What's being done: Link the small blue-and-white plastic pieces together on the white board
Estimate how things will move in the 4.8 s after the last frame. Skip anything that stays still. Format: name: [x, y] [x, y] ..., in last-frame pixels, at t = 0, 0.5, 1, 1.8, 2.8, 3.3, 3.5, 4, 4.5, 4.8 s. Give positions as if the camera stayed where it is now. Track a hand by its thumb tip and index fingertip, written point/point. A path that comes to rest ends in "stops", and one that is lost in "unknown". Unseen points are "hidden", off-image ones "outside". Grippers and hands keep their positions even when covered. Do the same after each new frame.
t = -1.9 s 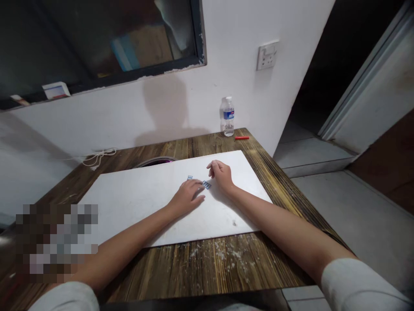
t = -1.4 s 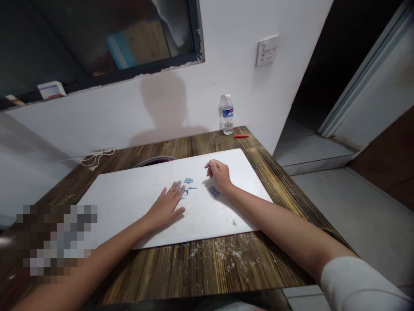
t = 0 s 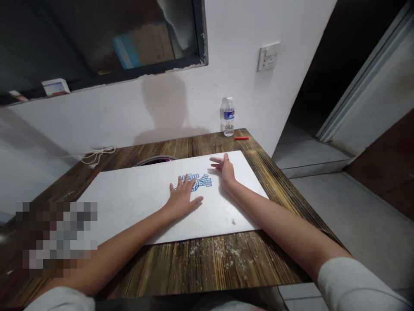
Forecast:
cluster of blue-and-white pieces: [198, 181] [207, 182] [196, 184] [193, 202] [193, 177] [190, 175] stops
left hand: [202, 198]/[195, 180] [206, 189]/[207, 186] [198, 193]/[198, 182] [187, 207]/[194, 195] [202, 189]/[195, 171] [194, 217]/[201, 193] [189, 210]/[193, 188] [191, 178]/[194, 174] [189, 179]/[193, 178] [189, 180]/[193, 179]
right hand: [226, 153]/[211, 159] [234, 150]/[206, 151] [241, 151]/[220, 158] [229, 153]/[221, 162] [205, 187]/[202, 177] [204, 189]/[201, 179] [204, 186]/[202, 180] [205, 185]/[204, 182] [207, 188]/[204, 183] [207, 188]/[206, 187]

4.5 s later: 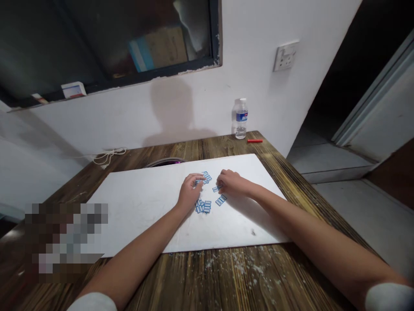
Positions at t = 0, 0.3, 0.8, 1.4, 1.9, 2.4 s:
small blue-and-white piece: [215, 188] [216, 191] [211, 187] [209, 183] stops
small blue-and-white piece: [221, 200] [221, 200] [221, 200] [221, 200] [220, 201] [211, 187]
right hand: [220, 191]/[217, 186] [221, 191]/[219, 190] [214, 188]/[217, 186] [207, 181]/[211, 182] [226, 201]/[222, 198] [214, 188]/[216, 186]

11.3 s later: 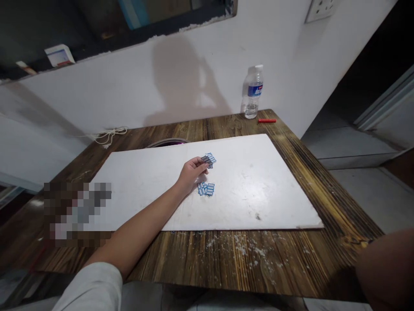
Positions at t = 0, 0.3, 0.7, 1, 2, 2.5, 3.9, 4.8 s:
small blue-and-white piece: [210, 189] [210, 189] [209, 190] [208, 189] [210, 165] hidden hidden hidden
small blue-and-white piece: hidden hidden hidden hidden hidden hidden [204, 187] [206, 172]

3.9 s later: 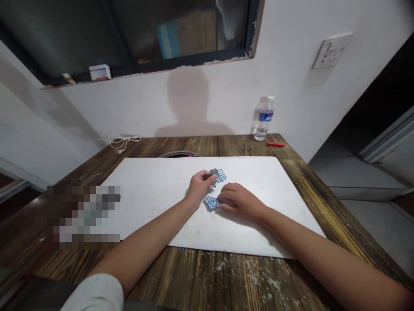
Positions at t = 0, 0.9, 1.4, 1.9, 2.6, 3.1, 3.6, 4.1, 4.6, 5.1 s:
stack of blue-and-white pieces: [214, 173] [217, 174] [224, 179] [220, 175] [219, 174] [224, 181] [220, 176] stops
small blue-and-white piece: [217, 202] [220, 187] [224, 179] hidden hidden hidden hidden hidden hidden hidden
small blue-and-white piece: hidden hidden hidden [213, 200] [220, 188] [225, 181] hidden hidden hidden hidden
small blue-and-white piece: hidden hidden hidden hidden [218, 204] [218, 204] [218, 204] [218, 202] [225, 177] hidden
left hand: [219, 175]/[213, 177] [221, 178]/[215, 179] [226, 184]/[222, 185] [223, 179]/[218, 180] [223, 178]/[217, 180] [227, 187]/[221, 187] [223, 179]/[217, 180] stops
right hand: [220, 205]/[217, 201] [226, 187]/[228, 190] [228, 182]/[233, 189] [215, 214]/[211, 203] [225, 191]/[220, 190] [227, 183]/[232, 180] [216, 213]/[215, 200] [218, 205]/[219, 201] [228, 180]/[231, 183] [219, 194]/[222, 195]

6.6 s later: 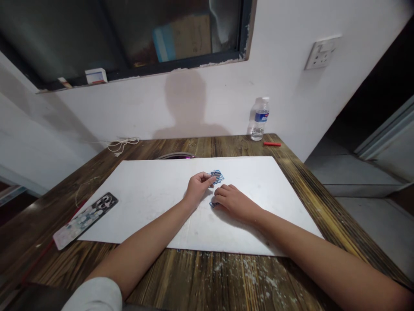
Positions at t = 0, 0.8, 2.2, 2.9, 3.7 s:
stack of blue-and-white pieces: [215, 175] [214, 177] [202, 168] [213, 175] [206, 169]
small blue-and-white piece: [213, 203] [220, 178] hidden hidden hidden
left hand: [217, 177]/[212, 180] [217, 178]/[212, 182] [204, 168]/[201, 171] [215, 176]/[211, 179] [209, 170]/[205, 174]
right hand: [215, 205]/[215, 204] [229, 186]/[224, 187] [219, 178]/[218, 172] [217, 172]/[222, 173] [216, 182]/[214, 174]

